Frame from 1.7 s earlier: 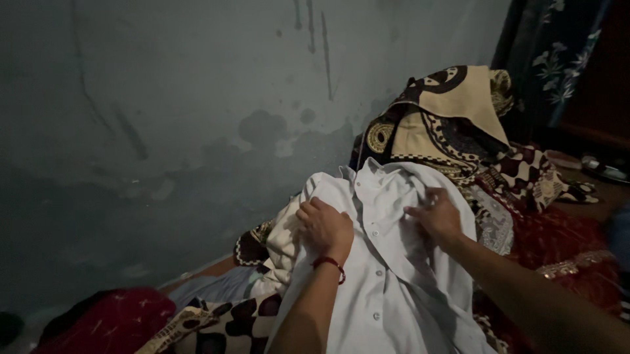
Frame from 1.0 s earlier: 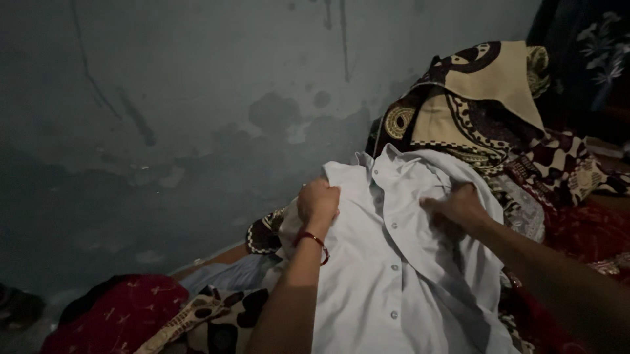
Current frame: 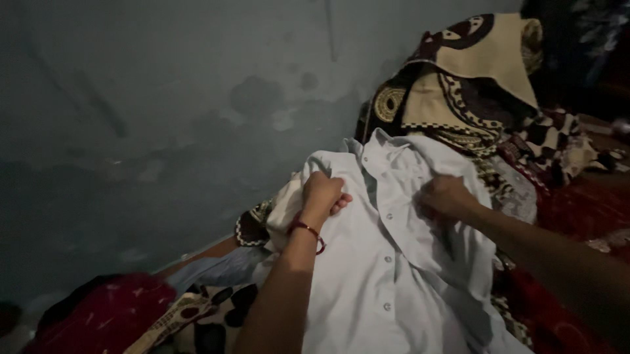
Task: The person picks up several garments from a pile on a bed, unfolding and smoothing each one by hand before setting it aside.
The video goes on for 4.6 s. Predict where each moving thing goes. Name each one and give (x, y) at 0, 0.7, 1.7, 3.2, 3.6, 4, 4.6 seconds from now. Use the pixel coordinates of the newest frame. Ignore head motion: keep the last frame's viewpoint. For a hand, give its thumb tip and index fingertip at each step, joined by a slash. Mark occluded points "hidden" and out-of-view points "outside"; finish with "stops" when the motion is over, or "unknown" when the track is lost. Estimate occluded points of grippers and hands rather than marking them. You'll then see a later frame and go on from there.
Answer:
white button-up shirt: (394, 248) (393, 226) (398, 235) (397, 229) stops
left hand: (338, 184)/(341, 190) (354, 185)/(355, 182) (386, 229)/(385, 227) (402, 241)/(400, 242) (396, 242)/(399, 243) stops
right hand: (417, 196)/(422, 199) (399, 194)/(401, 181) (418, 223)/(419, 212) (411, 237)/(414, 242) (411, 241)/(411, 242) (407, 243)/(411, 248) (413, 238)/(411, 245)

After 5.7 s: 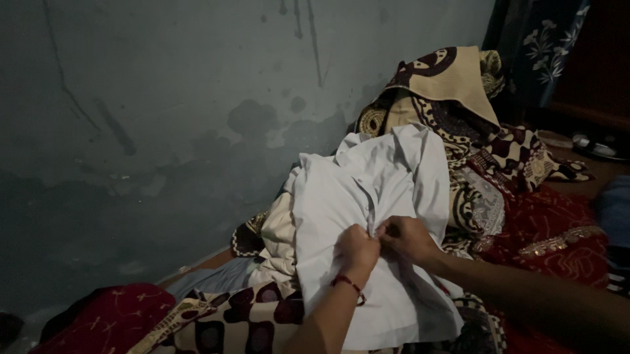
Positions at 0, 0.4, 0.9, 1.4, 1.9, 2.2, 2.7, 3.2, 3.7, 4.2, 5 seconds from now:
left hand: (385, 230)/(368, 244) (378, 233)/(376, 235) (375, 232)/(372, 235) (379, 235)/(367, 232) (381, 247)/(372, 243) (396, 277)/(382, 273) (391, 270)/(390, 273) (394, 270)/(396, 272) (394, 267)/(394, 271) (399, 265)/(383, 273) (390, 263)/(383, 268)
right hand: (381, 236)/(383, 233) (384, 238)/(386, 233) (383, 232)/(384, 238) (385, 239)/(384, 231) (389, 244)/(391, 243) (401, 266)/(405, 254) (405, 251)/(408, 243) (408, 268)/(406, 258) (406, 265)/(405, 258) (399, 271)/(406, 259) (396, 266)/(406, 256)

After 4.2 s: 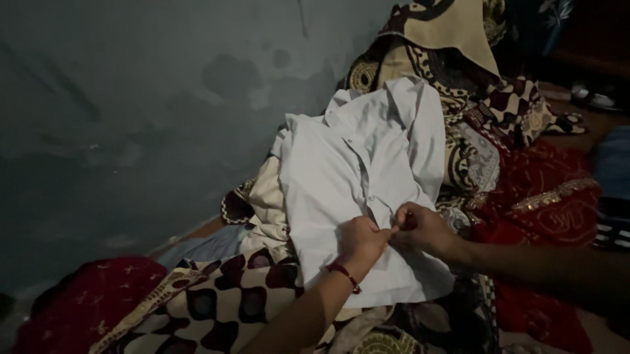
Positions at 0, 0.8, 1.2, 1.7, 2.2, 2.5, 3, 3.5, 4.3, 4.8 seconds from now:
white button-up shirt: (369, 189) (370, 190) (368, 190) (371, 187) (371, 187) (372, 192) (368, 201) (377, 230) (379, 245) (376, 243)
left hand: (394, 231)/(378, 240) (385, 230)/(377, 236) (379, 231)/(377, 230) (381, 224)/(363, 216) (377, 222)/(370, 210) (378, 220)/(376, 209) (320, 165)/(306, 167) (350, 250)/(346, 249) (292, 207)/(287, 202) (304, 165)/(303, 158)
right hand: (394, 237)/(401, 225) (391, 233)/(402, 222) (391, 232)/(394, 225) (388, 226)/(396, 224) (390, 225)/(390, 230) (399, 225)/(401, 239) (394, 186)/(392, 157) (434, 220)/(437, 220) (463, 168)/(466, 165) (402, 167)/(401, 164)

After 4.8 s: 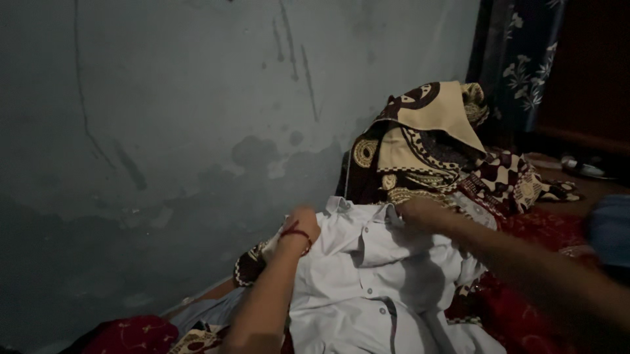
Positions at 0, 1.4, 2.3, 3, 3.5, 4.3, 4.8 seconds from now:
white button-up shirt: (379, 300) (389, 221) (370, 134) (399, 119) (425, 83) (388, 241) (392, 251)
left hand: (310, 224)/(310, 217) (261, 84)/(260, 85) outside outside (313, 107)/(315, 106) (254, 264)/(276, 255) (368, 253)/(367, 251)
right hand: (400, 226)/(399, 223) (448, 75)/(452, 66) outside outside (527, 91)/(531, 91) (401, 315)/(408, 311) (444, 219)/(456, 204)

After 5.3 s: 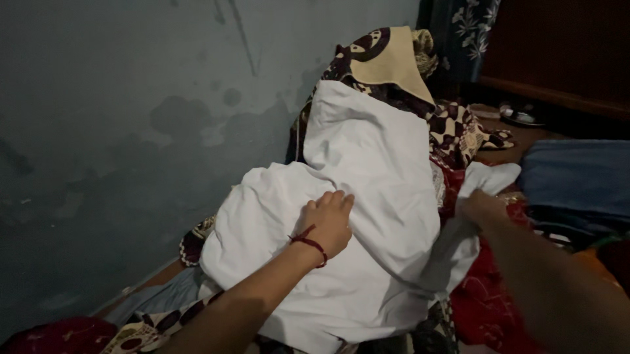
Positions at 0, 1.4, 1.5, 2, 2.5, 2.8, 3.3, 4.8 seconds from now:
white button-up shirt: (340, 216) (314, 210) (316, 210) (311, 213) (338, 216) (335, 216) (324, 219) (322, 227)
left hand: (350, 230)/(349, 197) (316, 223)/(307, 210) (321, 229)/(312, 213) (297, 258)/(299, 249) (305, 277)/(305, 270) (310, 276)/(307, 270) (305, 284)/(299, 282) (304, 290)/(301, 239)
right hand: (460, 210)/(472, 209) (393, 181)/(374, 161) (384, 190)/(363, 173) (413, 149)/(413, 147) (475, 143)/(481, 145) (490, 139)/(495, 144) (393, 129)/(407, 117) (395, 111)/(393, 115)

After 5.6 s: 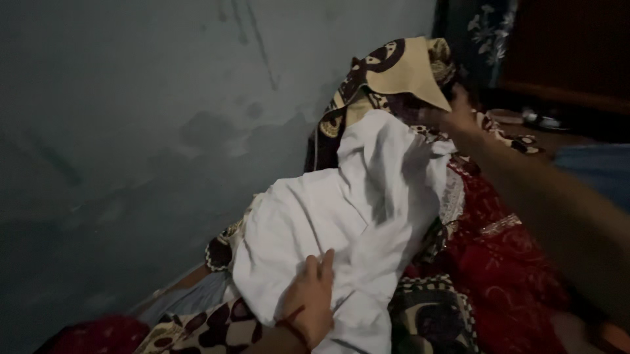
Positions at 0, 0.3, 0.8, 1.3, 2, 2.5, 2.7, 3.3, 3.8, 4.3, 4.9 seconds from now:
left hand: (327, 318)/(327, 254) (330, 315)/(342, 271) (372, 257)/(364, 243) (362, 260)/(338, 260) (327, 241)/(322, 231) (351, 278)/(343, 258) (345, 268)/(335, 256) (347, 282)/(330, 260) (319, 249)/(309, 255) (283, 265)/(284, 253) (353, 341)/(349, 316)
right hand: (425, 113)/(454, 89) (431, 167)/(432, 167) (400, 158)/(410, 162) (440, 111)/(450, 99) (431, 134)/(436, 136) (414, 163)/(418, 155) (418, 151)/(415, 152) (428, 122)/(429, 118) (398, 231)/(364, 201) (416, 122)/(418, 102) (439, 213)/(432, 185)

